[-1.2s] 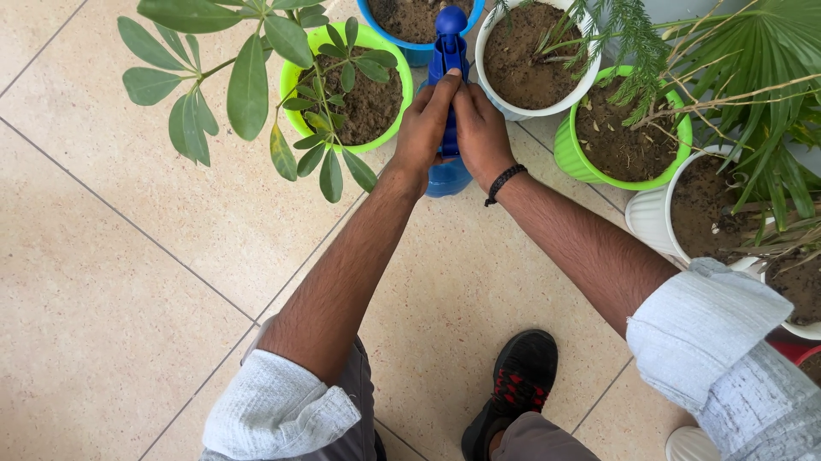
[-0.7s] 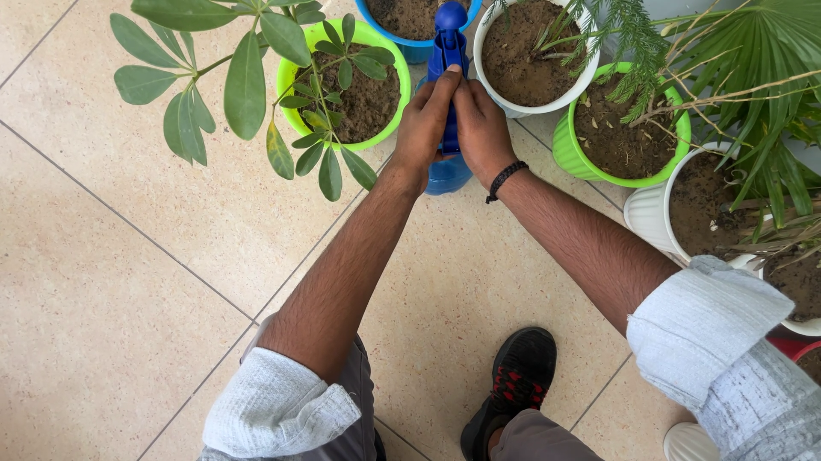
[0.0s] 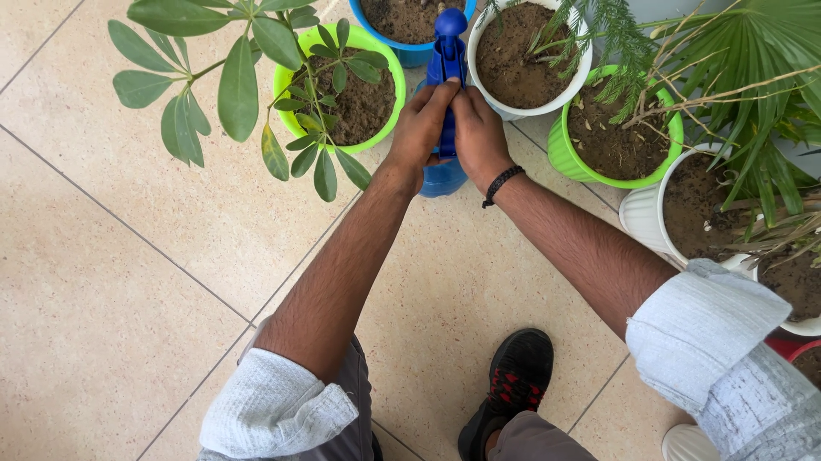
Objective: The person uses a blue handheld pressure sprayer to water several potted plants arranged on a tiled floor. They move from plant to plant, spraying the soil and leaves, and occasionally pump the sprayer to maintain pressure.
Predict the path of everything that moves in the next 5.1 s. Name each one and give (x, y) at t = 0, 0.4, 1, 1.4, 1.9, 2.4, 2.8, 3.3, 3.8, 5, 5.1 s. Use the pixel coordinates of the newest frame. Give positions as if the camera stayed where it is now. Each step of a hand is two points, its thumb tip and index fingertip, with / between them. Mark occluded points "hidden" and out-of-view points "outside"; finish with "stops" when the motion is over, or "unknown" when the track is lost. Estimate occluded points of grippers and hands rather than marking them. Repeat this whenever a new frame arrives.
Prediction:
blue handheld pressure sprayer: (445, 104) (446, 106) (444, 105) (444, 106) (442, 109) (441, 111) (441, 103) (443, 92) (446, 85) (445, 100) (446, 100)
left hand: (452, 80)/(451, 89) (449, 78)/(444, 89) (448, 82)/(447, 89) (447, 81)/(446, 89) (449, 77)/(440, 90) (447, 79)/(452, 108) (445, 79)/(452, 99) (447, 76)/(450, 86) (449, 69)/(457, 80) (451, 67)/(459, 97) (452, 67)/(457, 100)

